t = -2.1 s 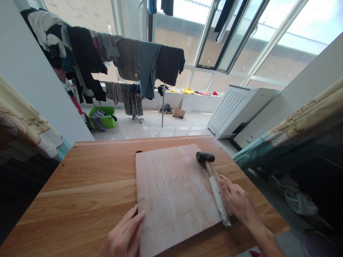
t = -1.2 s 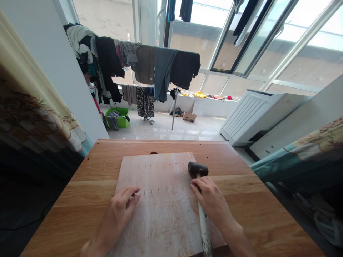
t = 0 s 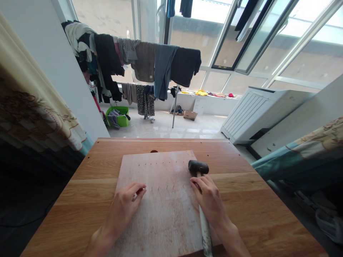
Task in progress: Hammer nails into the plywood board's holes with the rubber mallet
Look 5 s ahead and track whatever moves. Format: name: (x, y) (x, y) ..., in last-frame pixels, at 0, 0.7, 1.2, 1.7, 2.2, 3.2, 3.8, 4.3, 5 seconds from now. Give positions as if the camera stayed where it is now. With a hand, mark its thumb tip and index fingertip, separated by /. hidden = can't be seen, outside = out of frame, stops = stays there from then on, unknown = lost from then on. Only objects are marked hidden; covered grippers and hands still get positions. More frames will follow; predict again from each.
bunch of steel nails: hidden (132, 189) hidden hidden hidden hidden (158, 212) (152, 207) hidden
steel nail: hidden hidden hidden (187, 182) (183, 181) (187, 166) (156, 200) hidden hidden
left hand: (144, 189)/(147, 190) (133, 183)/(132, 181) (144, 185)/(142, 188) (153, 189)/(153, 192) (154, 192)/(154, 191) (156, 187)/(153, 190) (156, 198)/(157, 197) (150, 193)/(149, 201) (148, 188)/(148, 191)
right hand: (193, 181)/(189, 183) (193, 181)/(193, 187) (194, 181)/(193, 188) (190, 182)/(189, 187) (186, 183)/(185, 188) (193, 169)/(190, 172) (166, 205)/(159, 202) (174, 195)/(171, 192) (175, 184)/(173, 190)

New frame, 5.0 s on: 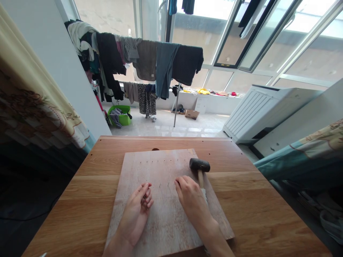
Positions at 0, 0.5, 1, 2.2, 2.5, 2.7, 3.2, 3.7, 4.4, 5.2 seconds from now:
plywood board: (165, 197) (165, 197) (165, 197) (165, 197) (165, 197) (165, 197) (165, 197) (165, 197) (165, 197) (123, 186)
bunch of steel nails: hidden hidden hidden (155, 214) (146, 203) (130, 194) (134, 189) stops
left hand: (149, 185)/(149, 188) (158, 183)/(159, 184) (163, 186)/(160, 184) (157, 200)/(158, 201) (147, 191)/(148, 189) (129, 183)/(134, 181) (122, 191)/(129, 187) (116, 214)/(118, 205) (106, 231)/(109, 215) (65, 206)/(59, 197)
right hand: (176, 181)/(174, 188) (172, 183)/(168, 185) (171, 182)/(168, 189) (186, 225)/(175, 221) (194, 227)/(184, 224) (196, 226)/(187, 222) (208, 211)/(205, 202) (198, 208)/(200, 192) (202, 200)/(207, 194) (159, 205)/(158, 191)

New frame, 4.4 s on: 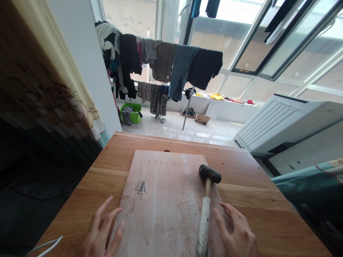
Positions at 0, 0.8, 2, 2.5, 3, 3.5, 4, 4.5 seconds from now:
plywood board: (170, 201) (133, 182) (174, 198) stops
left hand: (118, 225)/(121, 210) (82, 194)/(77, 185) (151, 180)/(148, 187) (146, 200)/(152, 179) (148, 196)/(151, 184) (149, 193)/(149, 185) stops
right hand: (216, 211)/(219, 204) (170, 209)/(168, 194) (220, 208)/(219, 203) unknown

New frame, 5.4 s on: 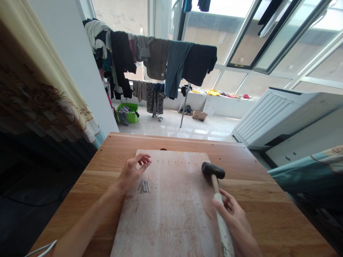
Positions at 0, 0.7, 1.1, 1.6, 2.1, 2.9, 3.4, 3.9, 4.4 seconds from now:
rubber mallet: (218, 200) (212, 197) (190, 190) (177, 183) (166, 183) (166, 183) (166, 181) (166, 183) (176, 186)
left hand: (150, 162)/(150, 160) (150, 159)/(151, 160) (150, 158)/(151, 159) (150, 159)/(153, 159) (150, 160)/(153, 153) (150, 159)/(153, 154) (151, 160)/(153, 152) stops
right hand: (214, 196)/(217, 190) (210, 198)/(204, 194) (185, 193)/(187, 191) (170, 186)/(173, 184) (162, 190)/(168, 177) (163, 191)/(168, 175) (162, 185)/(165, 173) (163, 186)/(164, 173) (173, 189)/(176, 177)

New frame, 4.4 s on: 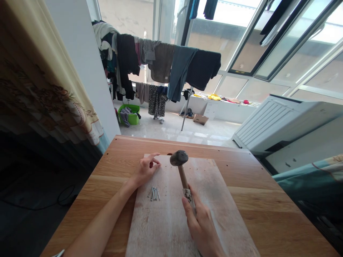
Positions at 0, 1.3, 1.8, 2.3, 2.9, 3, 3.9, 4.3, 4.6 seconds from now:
rubber mallet: (187, 193) hidden (191, 195) (190, 195) (191, 195) (191, 195) (188, 193) (180, 191) (182, 191)
left hand: (158, 165)/(160, 156) (160, 192)/(161, 194) (161, 186)/(163, 190) (164, 162)/(167, 165) (160, 166)/(167, 167) (162, 165)/(168, 165) (165, 165)/(167, 162) stops

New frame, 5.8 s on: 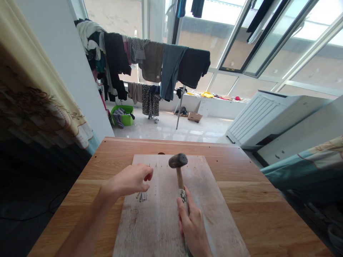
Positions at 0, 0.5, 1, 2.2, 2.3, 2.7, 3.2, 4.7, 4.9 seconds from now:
rubber mallet: (182, 194) (182, 194) (182, 194) (182, 194) (182, 195) (181, 194) (181, 194) (188, 197) (192, 195)
left hand: (145, 185)/(147, 182) (148, 194)/(146, 189) (151, 191)/(147, 190) (160, 159)/(162, 160) (160, 160)/(162, 161) (161, 163)/(163, 164) (161, 164)/(163, 165) (160, 163)/(161, 155) (152, 167)/(147, 170)
right hand: (179, 197)/(181, 188) (180, 198)/(180, 188) (180, 198)/(181, 188) (179, 198)/(180, 189) (179, 198)/(180, 189) (179, 198)/(181, 189) (179, 198)/(182, 188) (186, 200)/(188, 190) (189, 198)/(189, 189)

